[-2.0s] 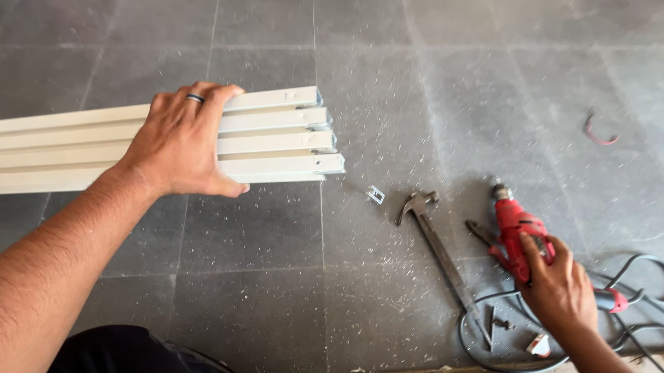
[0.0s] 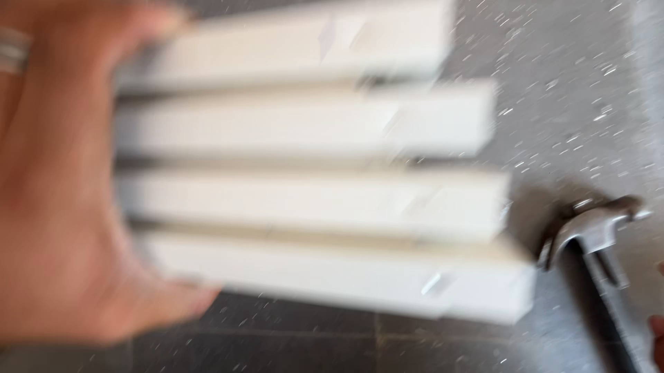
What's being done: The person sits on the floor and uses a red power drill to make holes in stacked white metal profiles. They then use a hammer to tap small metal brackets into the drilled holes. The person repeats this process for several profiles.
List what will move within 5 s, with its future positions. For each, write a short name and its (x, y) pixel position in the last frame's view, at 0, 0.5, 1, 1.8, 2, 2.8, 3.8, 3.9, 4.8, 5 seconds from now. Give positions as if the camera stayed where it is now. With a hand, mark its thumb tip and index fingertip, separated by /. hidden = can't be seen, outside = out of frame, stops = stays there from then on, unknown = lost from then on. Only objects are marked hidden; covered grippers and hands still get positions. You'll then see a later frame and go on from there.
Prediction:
white metal profile: (311, 275) (183, 213) (149, 254) (209, 316) (202, 309) (206, 293) (169, 260) (170, 261) (175, 260) (177, 261)
white metal profile: (311, 202) (187, 149) (144, 219) (208, 289) (200, 282) (207, 269) (169, 239) (170, 240) (175, 239) (176, 240)
pair of white metal profiles: (301, 88) (178, 39) (144, 168) (205, 252) (198, 245) (204, 235) (168, 208) (169, 209) (175, 208) (175, 209)
left hand: (252, 219)/(225, 66) (211, 205)/outside (260, 289)/(281, 147) outside/(400, 248) (385, 370)/(404, 248) (396, 371)/(417, 250) (390, 362)/(419, 248) stops

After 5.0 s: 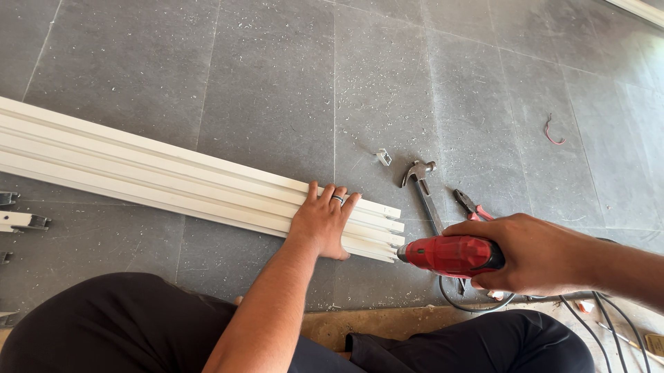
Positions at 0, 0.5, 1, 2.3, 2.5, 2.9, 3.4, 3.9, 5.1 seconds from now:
red power drill: (453, 256) (457, 257) (518, 248) (550, 284) (509, 289) (481, 269) (469, 254) (466, 251) (453, 247)
white metal profile: (197, 207) (200, 209) (199, 216) (227, 219) (215, 220) (204, 216) stops
white metal profile: (199, 192) (204, 194) (200, 200) (229, 202) (216, 202) (207, 200) stops
pair of white metal profiles: (202, 170) (206, 172) (201, 175) (231, 178) (219, 179) stops
right hand: (472, 288)/(443, 235) (486, 290)/(442, 239) (534, 279)/(515, 225) (556, 323)/(529, 252) (522, 329)/(487, 257) (501, 311)/(466, 245) (490, 291)/(455, 234) (490, 288)/(452, 232) (490, 285)/(442, 229)

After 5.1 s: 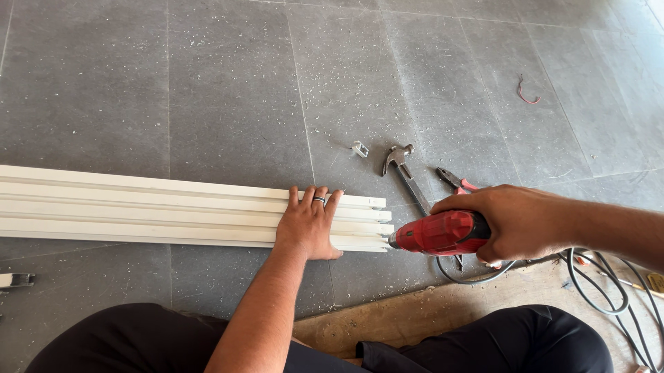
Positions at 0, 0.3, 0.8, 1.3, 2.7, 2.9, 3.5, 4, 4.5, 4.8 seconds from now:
red power drill: (441, 233) (440, 233) (430, 236) (459, 218) (425, 214) (423, 218) (454, 193) (439, 198) (425, 199) (418, 203)
white metal profile: (194, 236) (195, 235) (194, 235) (207, 237) (194, 235) (197, 235) (204, 235) (201, 234) (199, 235) (208, 235)
right hand: (484, 264)/(430, 214) (486, 267)/(427, 220) (475, 258)/(416, 223) (491, 253)/(447, 195) (474, 235)/(411, 203) (466, 231)/(406, 206) (496, 221)/(446, 172) (476, 227)/(428, 177) (471, 207)/(405, 185) (466, 210)/(403, 195)

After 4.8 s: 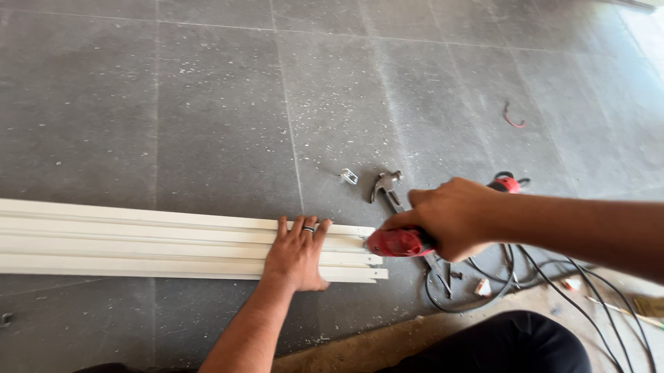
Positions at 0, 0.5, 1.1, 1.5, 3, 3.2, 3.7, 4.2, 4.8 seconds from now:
red power drill: (403, 241) (428, 219) (414, 219) (402, 217) (458, 215) (457, 215) (452, 221) stops
white metal profile: (193, 269) (190, 272) (189, 272) (182, 269) (206, 277) (205, 275) (183, 276) (180, 257) (158, 264)
white metal profile: (191, 252) (188, 254) (187, 253) (179, 251) (203, 257) (202, 255) (180, 257) (178, 240) (157, 246)
pair of white metal profiles: (189, 228) (190, 230) (186, 228) (175, 223) (211, 233) (210, 232) (189, 235) (185, 218) (85, 211)
left hand: (323, 291)/(324, 221) (320, 294)/(320, 223) (317, 291)/(320, 222) (316, 291)/(320, 220) (315, 299)/(315, 224) (318, 298)/(316, 225) (316, 301)/(316, 223) (306, 275)/(313, 202) (285, 273)/(286, 227)
right hand: (451, 249)/(389, 232) (470, 246)/(412, 200) (457, 242)/(400, 202) (450, 227)/(387, 206) (461, 245)/(456, 211) (462, 244)/(457, 213) (394, 262)/(411, 228) (355, 268)/(368, 236) (352, 269)/(362, 240)

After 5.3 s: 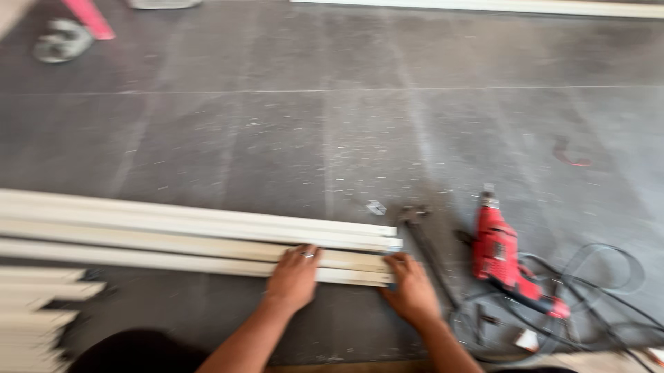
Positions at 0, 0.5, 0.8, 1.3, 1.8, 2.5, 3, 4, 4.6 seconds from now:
white metal profile: (195, 263) (151, 262) (170, 257) (197, 266) (210, 264) (217, 270) (219, 278) (235, 282) (235, 282)
white metal profile: (195, 246) (154, 247) (172, 243) (197, 248) (212, 253) (218, 259) (219, 265) (234, 267) (234, 267)
pair of white metal profiles: (197, 220) (197, 220) (197, 220) (197, 220) (197, 220) (197, 220) (197, 220) (251, 201) (233, 203)
left hand: (307, 273)/(317, 247) (315, 287)/(317, 248) (333, 277)/(322, 252) (339, 282)/(327, 251) (340, 289)/(324, 255) (339, 303)/(337, 261) (334, 306)/(336, 264) (318, 252)/(313, 221) (315, 251)/(315, 222)
right hand: (382, 290)/(386, 258) (372, 293)/(383, 255) (379, 283)/(388, 260) (388, 265)/(390, 263) (379, 296)/(389, 262) (394, 273)/(404, 287) (409, 262)/(422, 269) (387, 259)/(390, 217) (374, 269)/(368, 232)

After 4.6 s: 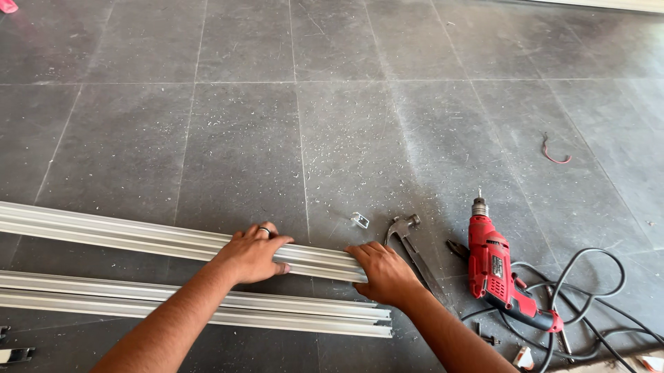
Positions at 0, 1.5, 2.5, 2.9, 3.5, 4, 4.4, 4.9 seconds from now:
white metal profile: (195, 315) (175, 311) (182, 312) (191, 311) (203, 314) stops
white metal profile: (195, 298) (175, 293) (202, 291) stops
pair of white metal profiles: (185, 242) (168, 271) (203, 271) stops
small metal bracket: (360, 221) (360, 221) (363, 300) (362, 299) (369, 312) stops
left hand: (291, 272)/(290, 237) (270, 327)/(286, 252) (371, 323)/(364, 303) (369, 318)/(362, 298) (369, 331)/(367, 309) (372, 331)/(367, 310) stops
right hand: (357, 287)/(349, 247) (345, 248)/(363, 213) (394, 321)/(392, 293) (385, 321)/(390, 310) (384, 327)/(386, 315) (394, 324)/(389, 309) (394, 323)/(389, 308) (400, 317)/(397, 301)

